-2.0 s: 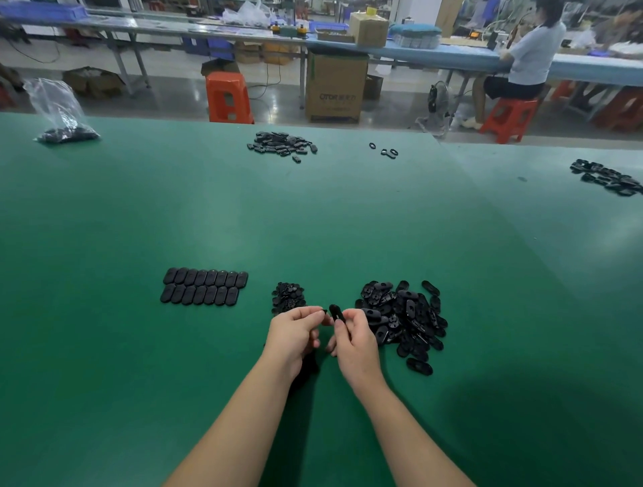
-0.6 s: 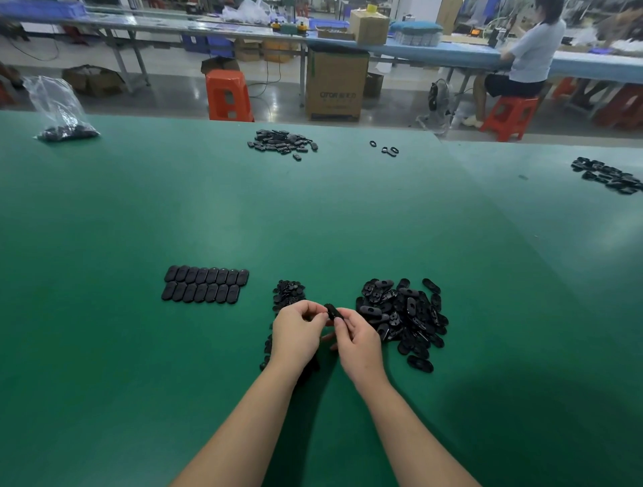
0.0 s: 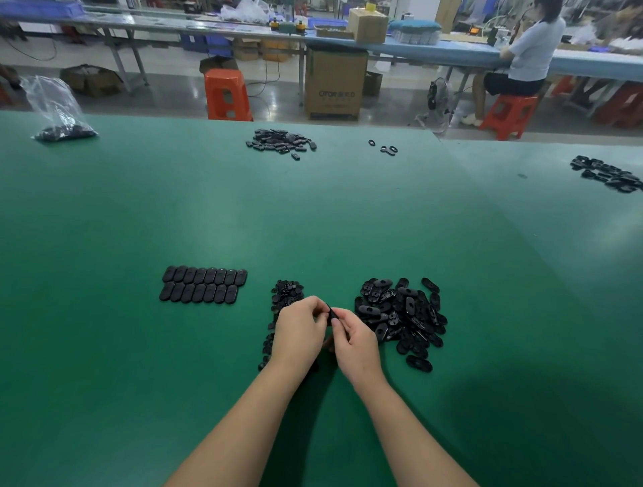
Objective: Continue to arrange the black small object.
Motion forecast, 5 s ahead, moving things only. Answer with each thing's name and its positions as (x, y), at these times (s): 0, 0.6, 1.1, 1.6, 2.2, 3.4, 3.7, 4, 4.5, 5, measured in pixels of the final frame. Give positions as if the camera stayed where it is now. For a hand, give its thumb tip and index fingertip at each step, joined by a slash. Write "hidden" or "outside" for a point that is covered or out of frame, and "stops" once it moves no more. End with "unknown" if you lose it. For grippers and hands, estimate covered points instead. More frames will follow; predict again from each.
black oval plastic piece: (333, 314) (333, 314) (339, 316) (334, 316) (333, 318) (334, 316) (291, 297) (238, 314) (247, 307) (244, 292)
left hand: (321, 311)/(327, 312) (320, 310)/(323, 310) (328, 320)/(333, 316) (324, 316)/(329, 311) (325, 316)/(332, 313) (321, 319)/(335, 304) (287, 304)/(285, 294) (238, 316)/(229, 318) (248, 324)/(247, 318) (251, 306)/(244, 301)

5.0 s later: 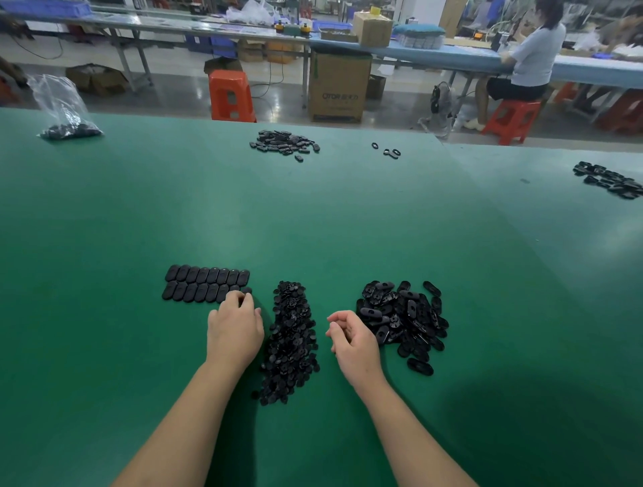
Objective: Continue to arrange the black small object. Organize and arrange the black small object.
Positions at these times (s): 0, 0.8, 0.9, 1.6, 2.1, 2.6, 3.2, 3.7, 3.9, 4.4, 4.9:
black oval plastic piece: hidden hidden hidden hidden hidden (345, 327) (350, 324) (350, 322) (348, 323) (332, 316) (322, 325)
left hand: (253, 307)/(246, 301) (267, 323)/(265, 313) (270, 323)/(267, 313) (261, 320)/(268, 317) (269, 319)/(270, 316) (269, 321)/(271, 318) (267, 320)/(270, 318) (267, 321)/(270, 320) (267, 321)/(270, 320) (267, 322)/(270, 323) (255, 314)/(261, 303)
right hand: (332, 324)/(327, 325) (330, 327)/(325, 325) (329, 328)/(324, 327) (370, 313)/(375, 308) (364, 310)/(369, 303) (353, 317)/(353, 317) (352, 323)/(346, 304) (354, 326)/(352, 314) (353, 326)/(351, 312) (328, 318)/(329, 319) (324, 330)/(320, 317)

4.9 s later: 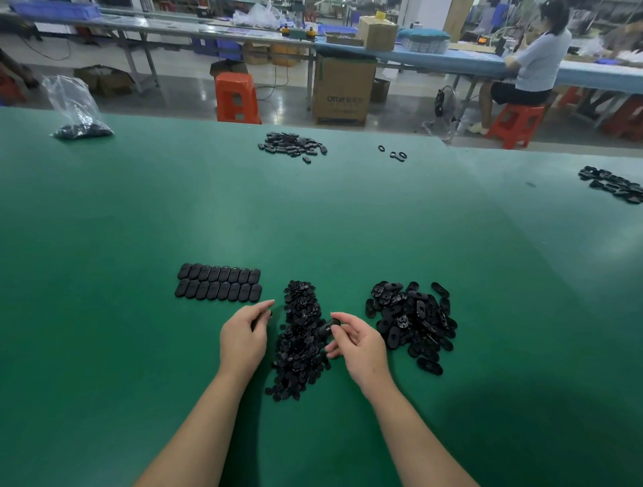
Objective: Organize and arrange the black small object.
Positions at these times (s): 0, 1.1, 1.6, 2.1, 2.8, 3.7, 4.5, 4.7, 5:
black oval plastic piece: (333, 324) (334, 321) (333, 321) (332, 320) (336, 321) (338, 322) (341, 321) (338, 322) (255, 312)
left hand: (266, 313)/(273, 302) (264, 310)/(270, 308) (265, 308)/(268, 304) (320, 317)/(325, 317) (322, 319)/(329, 320) (327, 324)/(331, 325) (329, 322)/(335, 314) (331, 323)/(336, 313) (258, 316)/(248, 308)

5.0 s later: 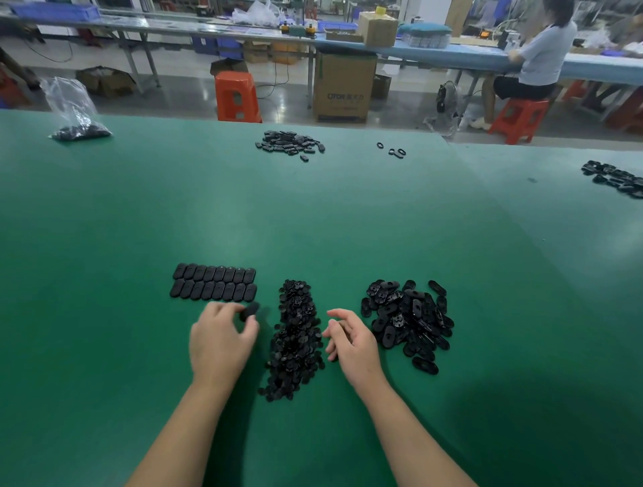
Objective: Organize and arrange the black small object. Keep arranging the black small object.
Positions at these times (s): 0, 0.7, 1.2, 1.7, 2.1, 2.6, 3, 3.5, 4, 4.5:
black oval plastic piece: hidden hidden hidden hidden hidden (352, 321) (347, 330) (341, 321) stops
left hand: (252, 316)/(243, 308) (250, 330)/(238, 319) (252, 321)/(239, 310) (272, 322)/(276, 314) (272, 320)/(274, 318) (268, 324)/(270, 331) (266, 328)/(267, 326) (270, 325)/(269, 328) (267, 326)/(270, 316) (266, 324)/(269, 316)
right hand: (332, 322)/(325, 316) (329, 324)/(322, 322) (328, 325)/(322, 322) (328, 327)/(323, 322) (328, 327)/(323, 324) (352, 326)/(357, 315) (346, 329)/(352, 309) (348, 313)/(337, 321) (337, 330)/(338, 318) (336, 325)/(337, 318)

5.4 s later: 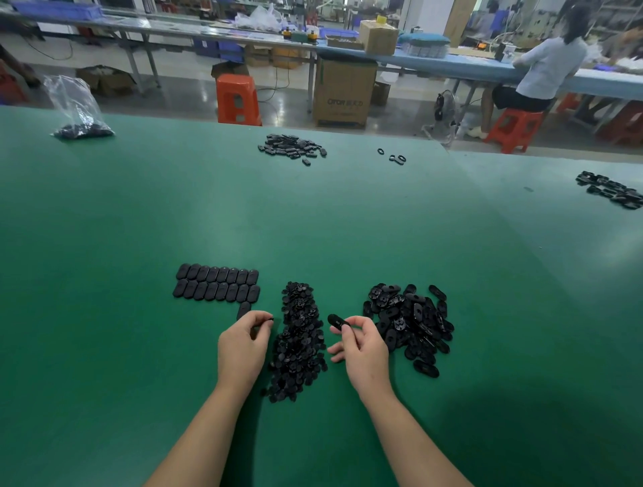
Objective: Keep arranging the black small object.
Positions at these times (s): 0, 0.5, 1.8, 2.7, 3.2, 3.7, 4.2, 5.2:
black oval plastic piece: (339, 322) (334, 324) (335, 324) (339, 325) (341, 325) (335, 326) (217, 325) (231, 312)
left hand: (269, 324)/(274, 322) (272, 321)/(279, 318) (328, 323)/(326, 321) (330, 325)/(332, 325) (332, 323)/(334, 324) (328, 328)/(336, 317) (219, 326)/(209, 323) (229, 320)/(227, 311)

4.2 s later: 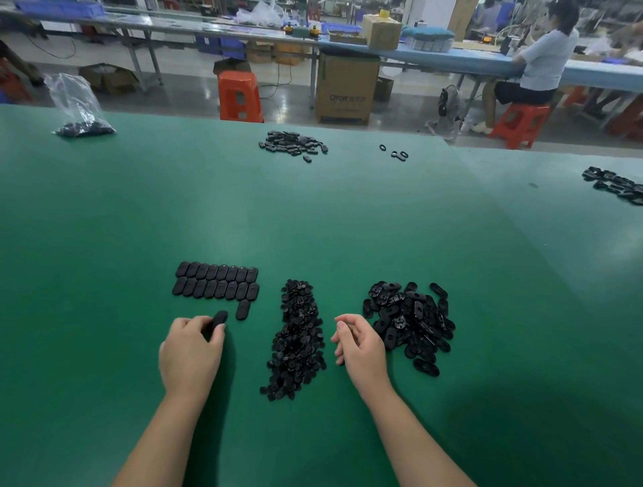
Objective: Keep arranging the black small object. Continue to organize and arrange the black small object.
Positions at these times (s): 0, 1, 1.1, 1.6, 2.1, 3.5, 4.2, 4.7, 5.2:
black oval plastic piece: (216, 322) (230, 310) stops
left hand: (218, 324)/(208, 321) (228, 318)/(227, 308) (229, 318)/(228, 308) (271, 318)/(274, 317) (278, 323)/(280, 325) (275, 322)/(277, 306) (271, 321)/(271, 317) (264, 316)/(267, 320) (260, 318)/(264, 304)
right hand: (340, 325)/(332, 324) (337, 325)/(330, 327) (337, 326)/(330, 327) (337, 326)/(330, 328) (328, 330)/(323, 326) (348, 316)/(340, 304) (340, 325)/(338, 309) (348, 320)/(338, 316) (348, 321)/(337, 317)

